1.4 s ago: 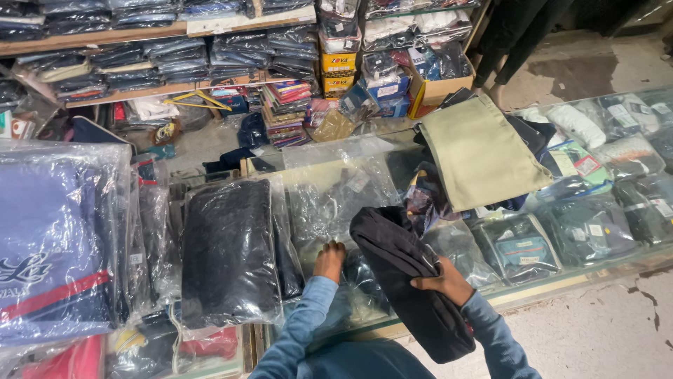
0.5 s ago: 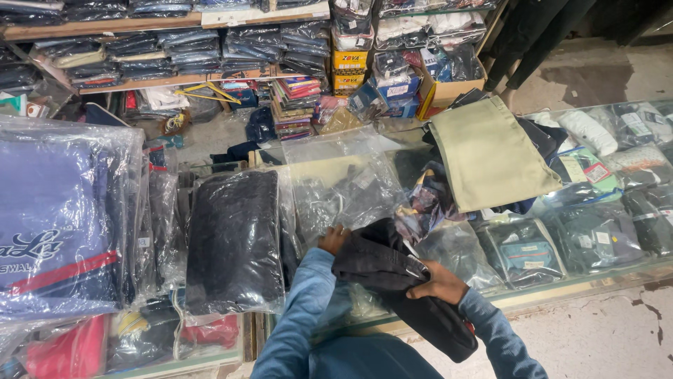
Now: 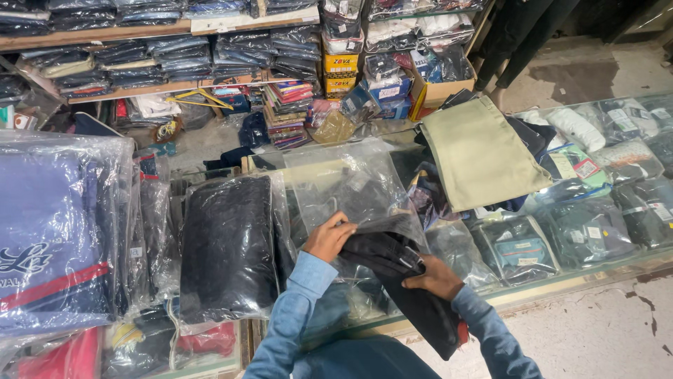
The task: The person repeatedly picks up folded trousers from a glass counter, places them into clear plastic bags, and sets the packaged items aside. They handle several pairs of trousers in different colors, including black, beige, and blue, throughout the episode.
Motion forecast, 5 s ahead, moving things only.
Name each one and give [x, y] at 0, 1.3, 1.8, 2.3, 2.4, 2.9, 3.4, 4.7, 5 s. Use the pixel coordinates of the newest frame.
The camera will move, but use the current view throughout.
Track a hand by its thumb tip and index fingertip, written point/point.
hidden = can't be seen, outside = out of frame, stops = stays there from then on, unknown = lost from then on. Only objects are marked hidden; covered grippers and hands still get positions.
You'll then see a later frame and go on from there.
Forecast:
black folded trousers: [405, 279] [343, 222] [342, 205] [345, 208] [342, 209] [345, 211] [359, 224] [351, 223] [350, 227]
clear plastic bag: [347, 195] [341, 227] [341, 217] [346, 223] [343, 224] [348, 222] [366, 227] [362, 222] [360, 226]
left hand: [352, 232]/[355, 227] [324, 279]/[325, 263] [325, 281]/[329, 259] [320, 280]/[313, 257] [310, 286]/[315, 259] [314, 306]/[320, 282] [322, 296]/[321, 288] [394, 242]/[387, 230] [355, 265]/[350, 249]
right hand: [405, 286]/[401, 265] [331, 267]/[322, 247] [331, 255]/[332, 230] [364, 240]/[351, 224] [373, 243]/[360, 219] [437, 247]/[422, 230] [418, 252]/[414, 244] [383, 312]/[382, 313] [412, 220]/[426, 202]

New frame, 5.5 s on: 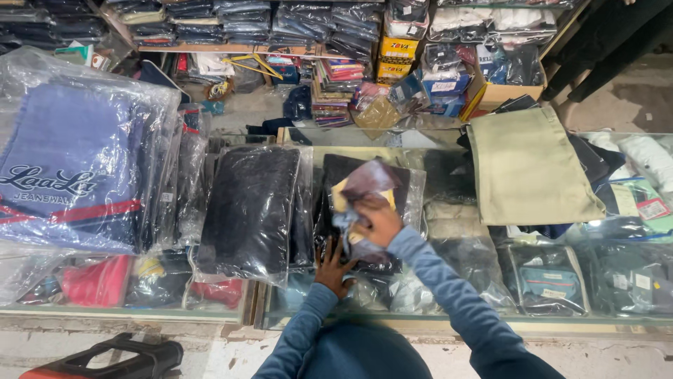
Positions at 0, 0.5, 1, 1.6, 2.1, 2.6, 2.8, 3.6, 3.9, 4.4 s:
black folded trousers: [363, 216] [363, 216] [363, 216] [363, 216] [363, 216] [363, 216] [363, 216] [373, 219] [383, 197] [264, 164]
clear plastic bag: [366, 216] [366, 216] [366, 216] [366, 216] [366, 216] [366, 216] [366, 216] [377, 219] [388, 197] [268, 166]
multicolored patterned cloth: [365, 200] [397, 170] [399, 173] [394, 180] [398, 167] [381, 175] [447, 182] [451, 190] stops
left hand: [354, 283]/[359, 254] [347, 279]/[354, 251] [347, 278]/[355, 252] [344, 279]/[352, 253] [343, 275]/[352, 250] [338, 277]/[351, 256] [331, 263]/[328, 241] [352, 243]/[339, 239] [364, 237]/[338, 211] [221, 212]/[196, 188]
right hand: [353, 227]/[356, 206] [358, 182]/[363, 171] [372, 185]/[380, 173] [361, 206]/[364, 184] [374, 178]/[379, 161] [376, 200]/[367, 180] [434, 211]/[439, 183] [409, 243]/[405, 233] [413, 237]/[414, 222] [304, 215]/[315, 195]

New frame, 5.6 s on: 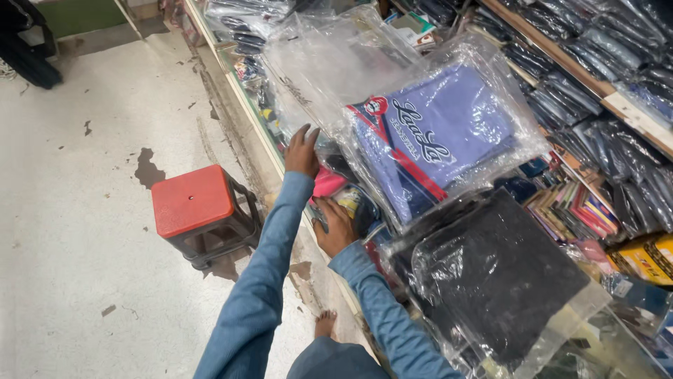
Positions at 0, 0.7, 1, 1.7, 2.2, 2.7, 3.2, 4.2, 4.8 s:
clear plastic bag: [331, 74] [331, 74] [331, 74] [301, 99] [436, 111] [663, 321] outside [525, 338] [525, 338]
left hand: [310, 152]/[318, 128] [328, 139]/[339, 115] [325, 128]/[328, 126] [312, 184]/[305, 171] [416, 216]/[434, 196] outside outside outside outside
right hand: [316, 221]/[316, 197] [313, 179]/[313, 165] [317, 186]/[315, 175] [315, 163]/[324, 149] [451, 230]/[455, 205] outside outside outside outside

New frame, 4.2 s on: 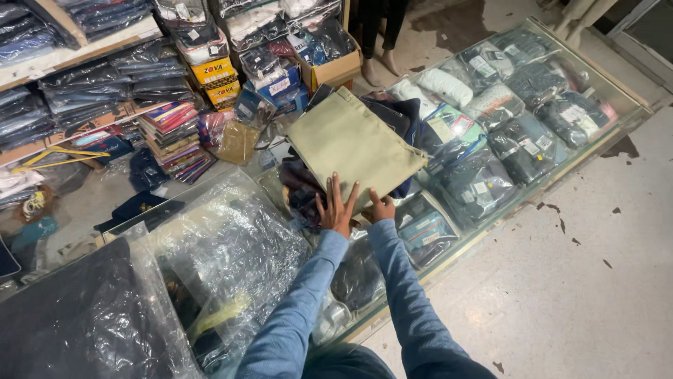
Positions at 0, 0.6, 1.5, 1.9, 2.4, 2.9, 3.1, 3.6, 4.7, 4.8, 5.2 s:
clear plastic bag: [226, 258] [226, 258] [226, 258] [226, 258] [226, 258] [232, 254] [236, 252] [250, 236] [238, 262] [236, 266] [238, 272]
beige folded trousers: [355, 149] [380, 197] [341, 261] [342, 259] [280, 219] [304, 254] [309, 280] [299, 344] [298, 330] [293, 334] [263, 299]
left hand: [337, 208]/[355, 182] [399, 232]/[409, 212] [301, 259]/[304, 257] [317, 288]/[300, 248] [284, 304]/[265, 283] [244, 333]/[240, 307] [251, 333]/[243, 310] [247, 313]/[241, 302] [235, 350]/[243, 333] [257, 353]/[264, 341] outside/[182, 372]
right hand: [371, 185]/[373, 189] [397, 214]/[388, 203] [376, 240]/[362, 245] [358, 262]/[377, 233] [268, 331]/[267, 263] [283, 277]/[285, 265] [281, 307]/[282, 289] outside/[273, 363] [272, 343]/[275, 312] [269, 347]/[269, 317] [254, 312]/[254, 289]

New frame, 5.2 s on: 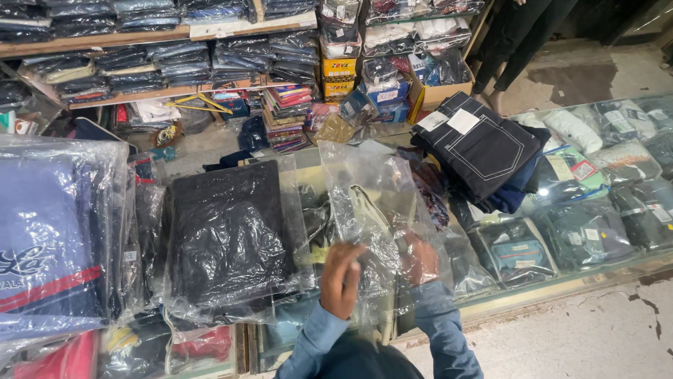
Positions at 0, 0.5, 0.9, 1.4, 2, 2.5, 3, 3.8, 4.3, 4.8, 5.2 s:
clear plastic bag: [376, 216] [365, 219] [354, 232] [345, 220] [344, 227] [348, 225] [347, 222] [350, 222] [356, 222] [352, 237] [353, 230]
beige folded trousers: [384, 247] [366, 229] [352, 234] [341, 209] [345, 216] [345, 216] [345, 216] [345, 216] [356, 220] [353, 236] [353, 227]
left hand: [355, 264]/[361, 250] [349, 250]/[358, 245] [323, 287]/[331, 278] [316, 286]/[325, 284] [321, 293]/[315, 299] [319, 295]/[315, 291] [315, 293]/[316, 288] [307, 310]/[330, 285] [323, 293]/[333, 272] [325, 291]/[326, 293] [345, 259]/[348, 254]
right hand: [394, 245]/[399, 227] [365, 217]/[375, 200] [350, 260]/[355, 232] [319, 263]/[315, 236] [412, 282]/[418, 255] [413, 277]/[417, 264] [354, 263]/[348, 265] [404, 250]/[379, 236] [407, 267]/[398, 254] [403, 255]/[402, 254] [398, 258]/[402, 257]

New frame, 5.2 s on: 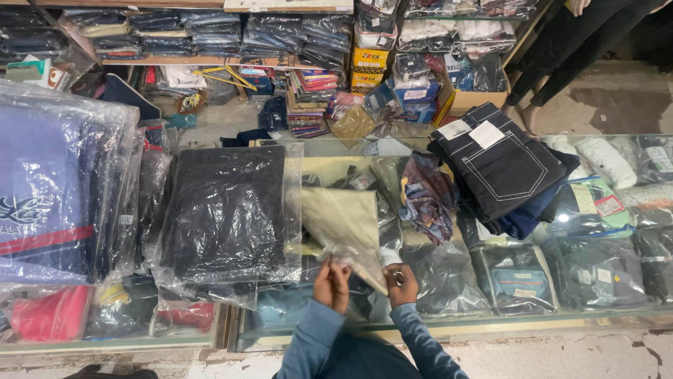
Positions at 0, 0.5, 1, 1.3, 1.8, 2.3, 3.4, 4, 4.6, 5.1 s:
multicolored patterned cloth: [427, 197] [427, 197] [427, 197] [420, 199] [388, 220] [359, 209] [379, 203] [400, 215] [437, 220] [346, 254]
clear plastic bag: [342, 232] [394, 208] [366, 223] [355, 235] [338, 236] [335, 231] [338, 234] [351, 240] [363, 251] [358, 246]
beige folded trousers: [342, 230] [394, 208] [367, 223] [355, 235] [338, 236] [334, 232] [337, 234] [351, 240] [363, 251] [358, 246]
left hand: [329, 261]/[333, 255] [445, 257]/[444, 255] [372, 272]/[374, 271] [344, 289]/[347, 292] [333, 289]/[330, 292] [330, 286]/[331, 291] [323, 278]/[321, 274] [336, 248]/[329, 246] [355, 282]/[358, 269] [348, 283]/[348, 272]
right hand: [384, 267]/[389, 266] [360, 284]/[346, 288] [426, 271]/[413, 263] [414, 234]/[420, 209] [397, 232]/[404, 226] [344, 220]/[344, 203] [366, 216]/[374, 195] [403, 216]/[409, 205] [456, 219]/[454, 212] [357, 280]/[342, 258]

